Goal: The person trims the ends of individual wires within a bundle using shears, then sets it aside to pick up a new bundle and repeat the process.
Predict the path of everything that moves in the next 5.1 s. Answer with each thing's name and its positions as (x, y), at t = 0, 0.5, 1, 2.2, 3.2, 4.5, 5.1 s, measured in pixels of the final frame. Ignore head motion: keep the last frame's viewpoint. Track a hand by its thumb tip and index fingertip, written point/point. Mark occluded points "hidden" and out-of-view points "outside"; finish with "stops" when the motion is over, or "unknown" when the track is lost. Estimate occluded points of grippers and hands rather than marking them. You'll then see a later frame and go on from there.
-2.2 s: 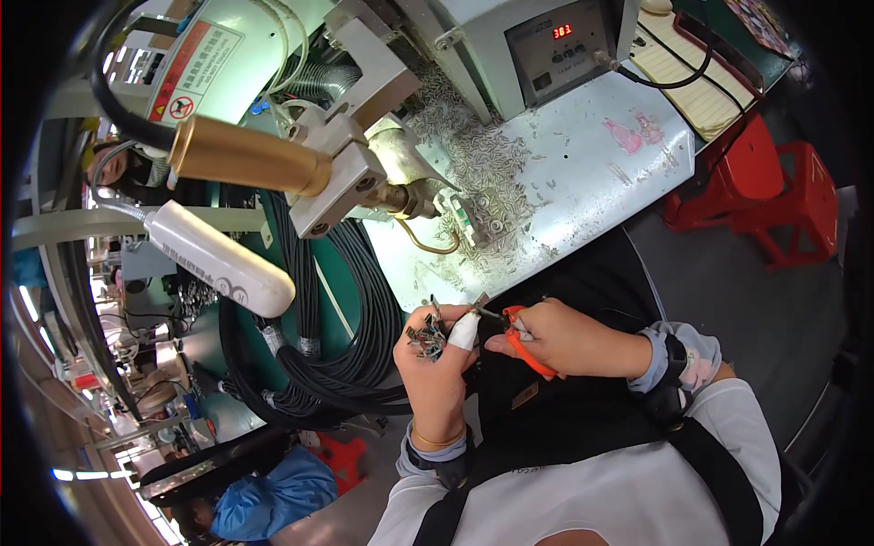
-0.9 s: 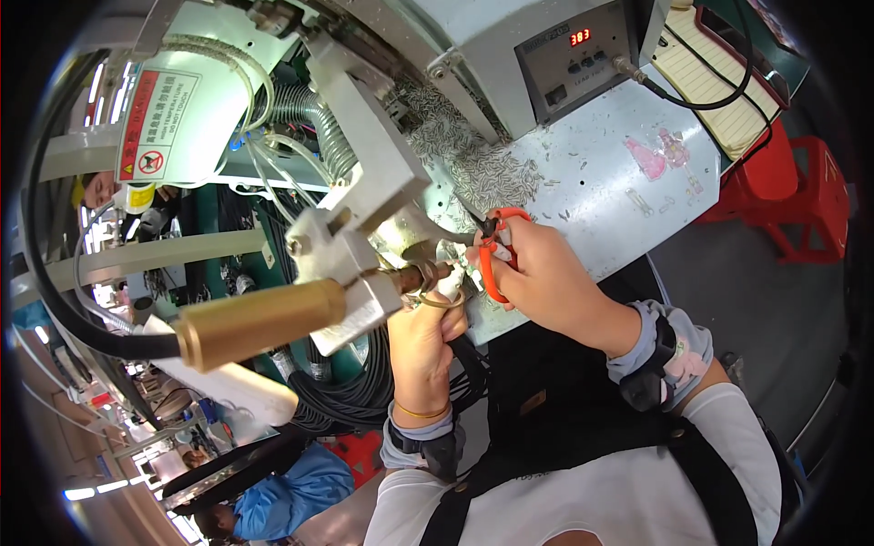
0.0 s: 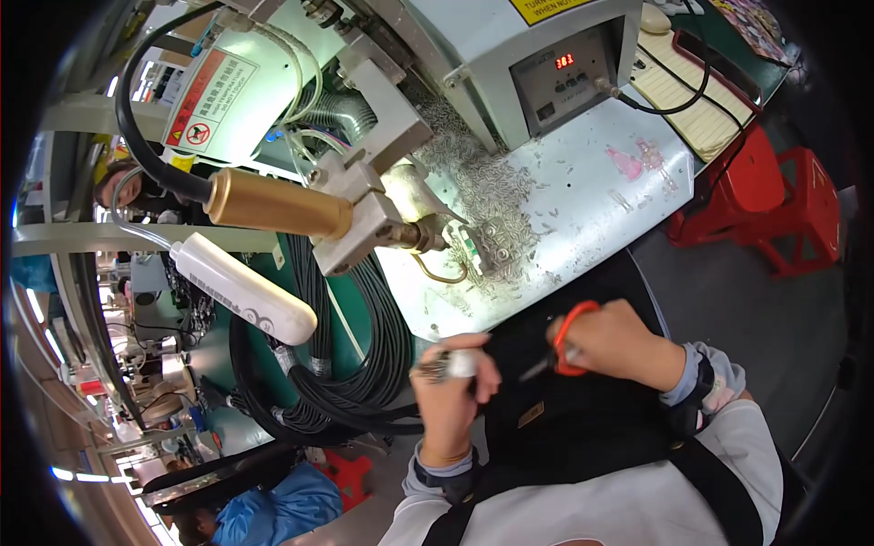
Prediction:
orange-handled shears: (560, 349) (547, 331) (553, 365) (545, 322) (547, 333) (544, 363) (561, 319)
bundle of black cables with connector ends: (437, 369) (473, 374) (465, 356) (462, 371) (484, 392) (476, 370) (460, 360)
left hand: (474, 361)/(473, 349) (504, 352)/(494, 343) (499, 355)/(493, 347) (498, 350)/(481, 333) (512, 360)/(481, 358) (505, 359)/(497, 346) (500, 354)/(491, 336)
right hand: (567, 358)/(560, 339) (519, 337)/(533, 335) (527, 347)/(509, 333) (520, 331)/(517, 329) (517, 337)/(519, 334) (526, 343)/(529, 337) (517, 335)/(520, 338)

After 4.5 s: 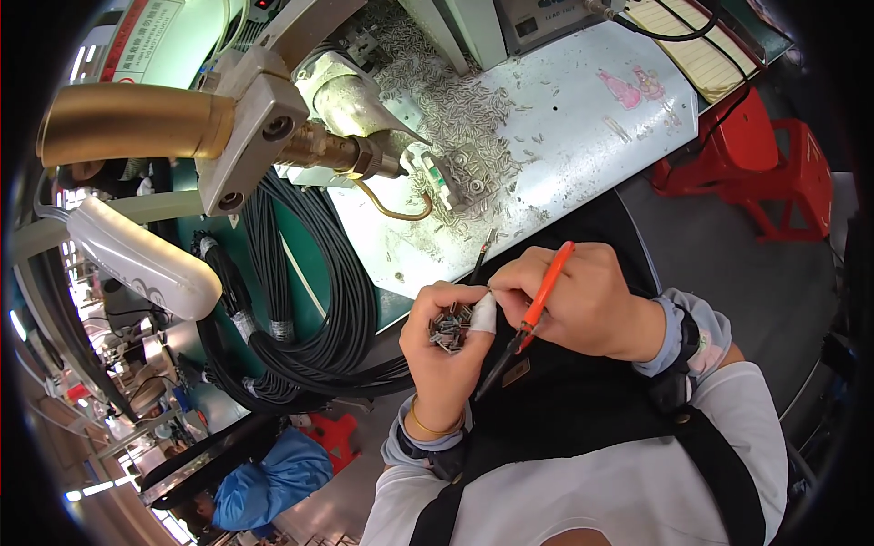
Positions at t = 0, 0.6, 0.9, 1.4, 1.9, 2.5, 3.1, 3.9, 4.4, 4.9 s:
orange-handled shears: (533, 317) (552, 265) (527, 301) (524, 296) (455, 148) (459, 157) (524, 188) (505, 334) (493, 299) (505, 294)
bundle of black cables with connector ends: (452, 326) (432, 315) (422, 328) (419, 304) (386, 219) (403, 225) (385, 278) (405, 310) (432, 338) (398, 325)
left hand: (485, 312)/(475, 297) (479, 306)/(468, 286) (468, 310)/(455, 295) (461, 292)/(452, 277) (414, 207)/(415, 193) (413, 212)/(412, 197) (425, 264)/(420, 235) (453, 307)/(444, 297) (459, 299)/(445, 289) (452, 304)/(438, 293)
right hand: (510, 292)/(513, 287) (500, 283)/(503, 287) (510, 326)/(547, 306) (509, 321)/(544, 313) (447, 173)/(470, 182) (444, 173)/(468, 181) (493, 195)/(506, 194) (480, 298)/(485, 287) (495, 283)/(480, 271) (491, 310)/(523, 296)

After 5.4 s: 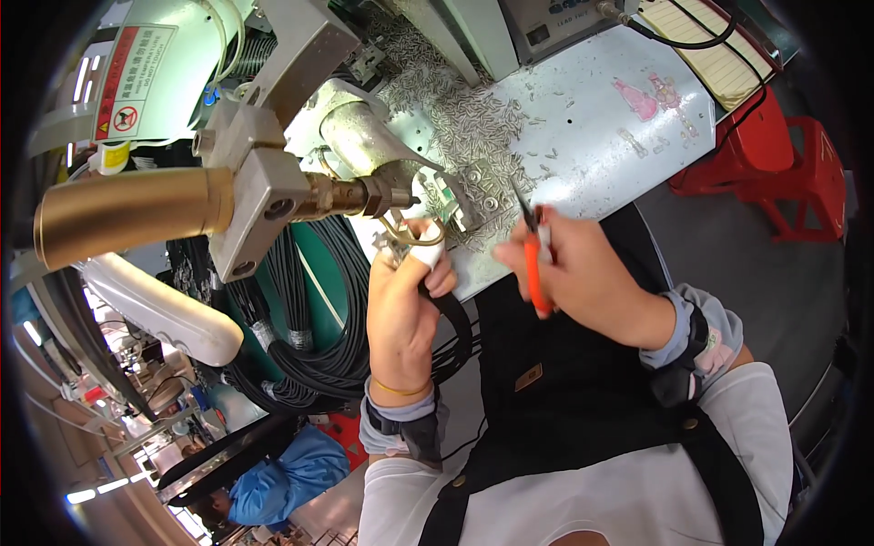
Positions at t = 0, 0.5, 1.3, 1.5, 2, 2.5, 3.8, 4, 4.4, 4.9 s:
orange-handled shears: (533, 246) (469, 172) (513, 272) (513, 256) (506, 262) (533, 352) (531, 258) (477, 169) (469, 178) (480, 183)
bundle of black cables with connector ends: (397, 243) (406, 238) (427, 308) (433, 324) (444, 345) (428, 319) (395, 244) (402, 232) (406, 237) (399, 239)
left hand: (431, 238)/(432, 231) (426, 225)/(428, 212) (462, 285)/(464, 274) (480, 308)/(473, 291) (469, 308)/(464, 299) (477, 318)/(468, 305) (437, 234)/(436, 223) (431, 218)/(431, 208) (423, 224)/(428, 210) (430, 235)/(433, 215)
right hand: (499, 261)/(529, 273) (470, 191)/(483, 195) (497, 250)/(499, 236) (494, 271)/(511, 274) (475, 289)/(496, 313) (513, 301)/(493, 293) (496, 266)/(519, 272) (467, 198)/(489, 206) (470, 196)/(490, 199) (470, 204)/(489, 205)

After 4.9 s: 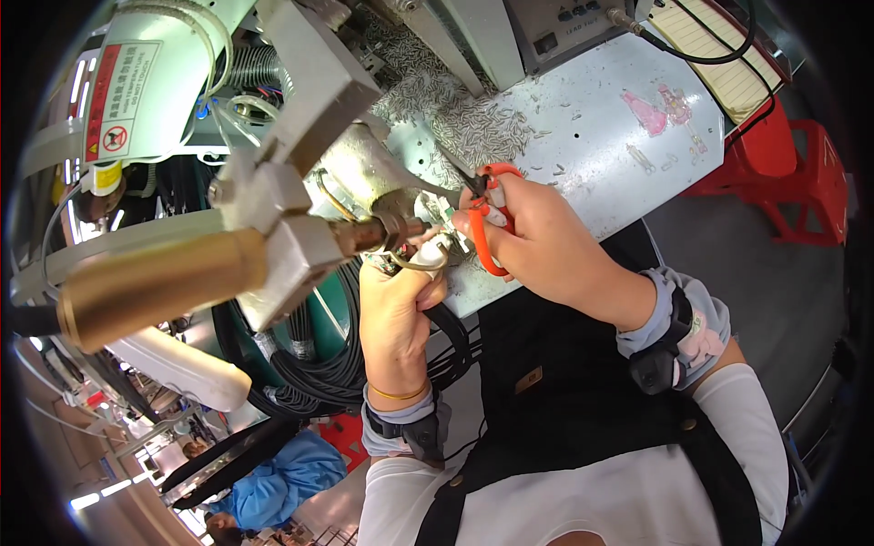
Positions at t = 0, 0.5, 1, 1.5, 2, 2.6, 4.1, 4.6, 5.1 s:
orange-handled shears: (481, 199) (504, 327) (520, 353) (521, 332) (531, 321) (526, 321) (468, 190) (516, 228) (528, 285)
bundle of black cables with connector ends: (399, 257) (459, 348) (420, 328) (447, 372) (461, 376) (410, 357) (408, 253) (390, 295) (439, 346)
left hand: (430, 253)/(433, 230) (488, 330)/(482, 308) (466, 332)/(461, 325) (482, 330)/(468, 321) (492, 333)/(472, 322) (469, 333)/(454, 322) (422, 248)/(428, 226) (443, 275)/(448, 256) (488, 328)/(488, 304)
right hand: (470, 222)/(490, 222) (488, 315)/(503, 301) (491, 327)/(491, 316) (505, 318)/(498, 311) (514, 308)/(509, 305) (506, 339)/(533, 315) (471, 212)/(488, 213) (490, 250)/(500, 239) (505, 291)/(519, 282)

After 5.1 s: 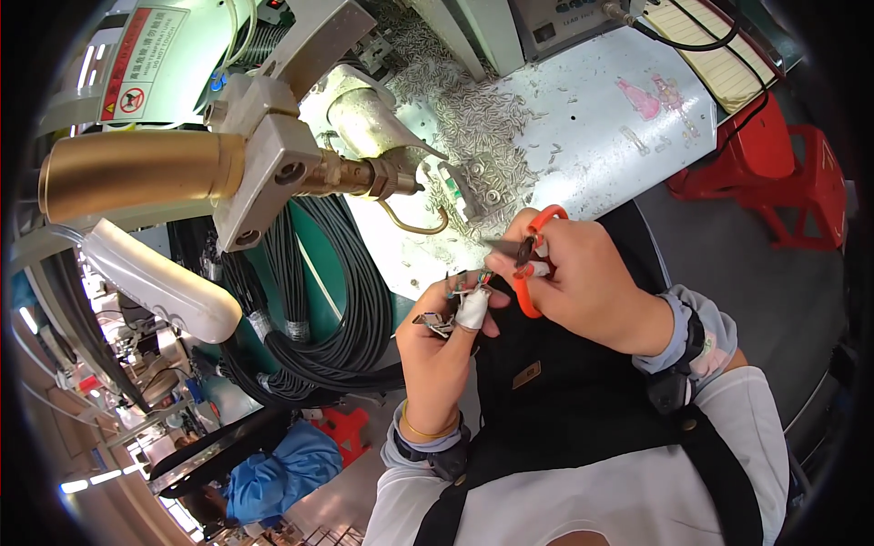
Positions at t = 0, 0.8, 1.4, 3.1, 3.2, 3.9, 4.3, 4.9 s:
orange-handled shears: (526, 259) (520, 343) (527, 298) (506, 193) (509, 199) (522, 328) (524, 340) (519, 295)
bundle of black cables with connector ends: (436, 321) (409, 309) (410, 321) (388, 248) (388, 257) (422, 306) (414, 309) (453, 336)
left hand: (486, 305)/(486, 281) (469, 311)/(460, 300) (465, 308)/(456, 299) (437, 235)/(448, 223) (438, 241)/(447, 230) (464, 311)/(455, 299) (478, 311)/(466, 300) (482, 301)/(470, 293)
right hand: (503, 264)/(517, 257) (512, 304)/(490, 291) (504, 308)/(521, 293) (483, 209)/(496, 204) (485, 214)/(498, 208) (502, 304)/(495, 296) (518, 297)/(489, 276) (501, 301)/(492, 280)

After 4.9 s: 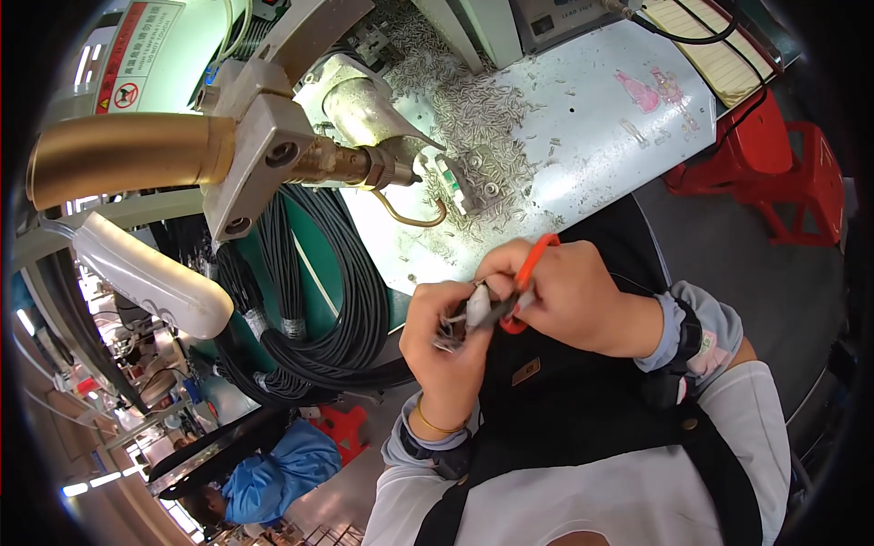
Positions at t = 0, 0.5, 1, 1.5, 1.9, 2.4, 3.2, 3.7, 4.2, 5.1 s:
orange-handled shears: (519, 289) (518, 298) (524, 258) (469, 161) (469, 161) (509, 262) (532, 329) (540, 326) (536, 271) (505, 300)
bundle of black cables with connector ends: (452, 332) (411, 321) (395, 237) (399, 222) (400, 223) (446, 299) (411, 298) (413, 301) (414, 337) (405, 331)
left hand: (481, 296)/(469, 288) (461, 302)/(446, 290) (437, 234)/(433, 225) (425, 205)/(428, 197) (418, 208)/(426, 198) (470, 277)/(476, 269) (468, 303)/(457, 289) (472, 302)/(466, 287) (475, 309)/(456, 290) (460, 294)/(447, 286)
right hand: (500, 296)/(491, 274) (506, 311)/(533, 297) (497, 274)/(523, 281) (469, 183)/(490, 186) (469, 181)/(488, 184) (481, 253)/(493, 238) (521, 292)/(477, 278) (514, 279)/(493, 273) (503, 287)/(506, 280) (499, 326)/(530, 300)

